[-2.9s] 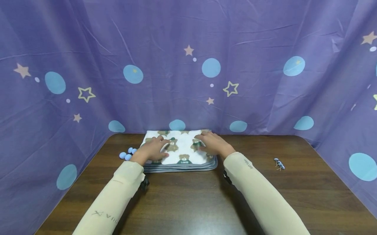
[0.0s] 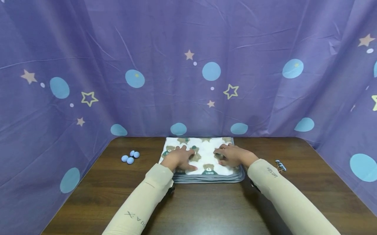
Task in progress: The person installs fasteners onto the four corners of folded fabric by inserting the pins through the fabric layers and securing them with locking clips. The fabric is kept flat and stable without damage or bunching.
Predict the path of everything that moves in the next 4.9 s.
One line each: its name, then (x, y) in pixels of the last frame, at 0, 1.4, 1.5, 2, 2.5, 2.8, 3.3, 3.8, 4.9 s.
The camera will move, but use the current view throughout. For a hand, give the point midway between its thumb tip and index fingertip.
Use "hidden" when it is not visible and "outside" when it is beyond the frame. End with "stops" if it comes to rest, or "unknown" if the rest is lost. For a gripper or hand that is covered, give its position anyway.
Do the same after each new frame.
folded white teddy bear blanket: (201, 159) (209, 164) stops
blue-headed fastener pin: hidden hidden hidden hidden hidden hidden hidden (283, 171) (268, 163)
left hand: (191, 161) (200, 165) (200, 165) (216, 171) (230, 175) (233, 176) (241, 179) (242, 178) (223, 154)
right hand: (212, 157) (222, 162) (223, 161) (243, 159) (269, 161) (280, 164) (279, 170) (278, 172) (264, 164)

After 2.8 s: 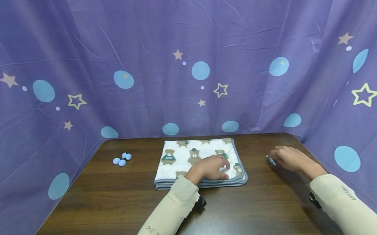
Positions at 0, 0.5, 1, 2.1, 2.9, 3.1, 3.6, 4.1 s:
blue-headed fastener pin: hidden hidden (273, 166) (258, 159) (235, 150) (227, 148) (221, 149) (218, 145)
left hand: (225, 174) (233, 176) (233, 175) (215, 153) (211, 147) (210, 146) stops
right hand: (269, 160) (269, 165) (268, 167) (255, 160) (230, 151) (223, 150) (216, 149) (214, 146)

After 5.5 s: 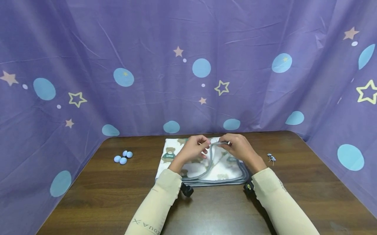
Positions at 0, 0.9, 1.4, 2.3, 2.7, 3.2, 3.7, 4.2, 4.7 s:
round light blue locking cap: (130, 155) hidden hidden (133, 153) (136, 152) (150, 145) (170, 140) (193, 140) (209, 137)
left hand: (206, 144) (142, 149) (130, 152) (128, 153) (133, 152) (147, 145) (167, 139) (189, 138) (205, 137)

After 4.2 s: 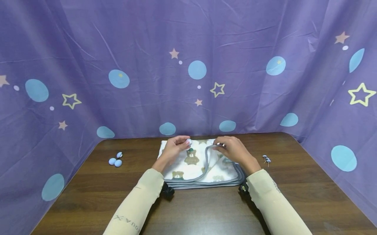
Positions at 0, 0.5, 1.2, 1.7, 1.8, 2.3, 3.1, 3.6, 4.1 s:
round light blue locking cap: (189, 142) (205, 139) (208, 140) (208, 141) (209, 141) (210, 141) hidden hidden hidden
left hand: (185, 140) (201, 139) (204, 139) (204, 141) (204, 141) (204, 142) (205, 150) (196, 145) (183, 144)
right hand: (209, 148) (208, 146) (209, 147) (209, 145) (209, 145) (210, 145) (211, 147) (217, 144) (233, 144)

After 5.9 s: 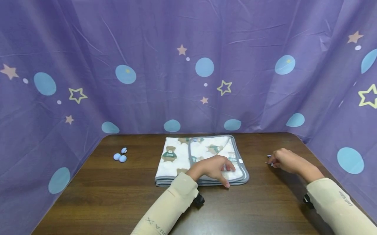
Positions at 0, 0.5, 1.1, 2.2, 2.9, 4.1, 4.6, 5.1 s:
blue-headed fastener pin: (267, 163) (266, 163) (258, 157) (226, 147) (220, 143) (218, 139) (218, 141) (217, 138)
left hand: (227, 179) (223, 170) (218, 157) (209, 146) (208, 143) (208, 142) (204, 138) (175, 141)
right hand: (267, 167) (264, 165) (254, 157) (222, 148) (216, 145) (214, 137) (216, 144) (215, 142)

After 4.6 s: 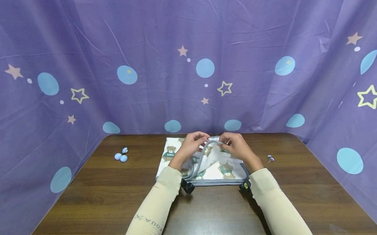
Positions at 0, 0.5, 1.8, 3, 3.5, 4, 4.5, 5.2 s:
round light blue locking cap: (125, 150) (125, 150) (128, 150) (157, 141) (180, 138) (202, 138) (211, 137) (215, 139)
left hand: (204, 138) (176, 141) (122, 149) (153, 141) (177, 139) (197, 138) (207, 137) (209, 140)

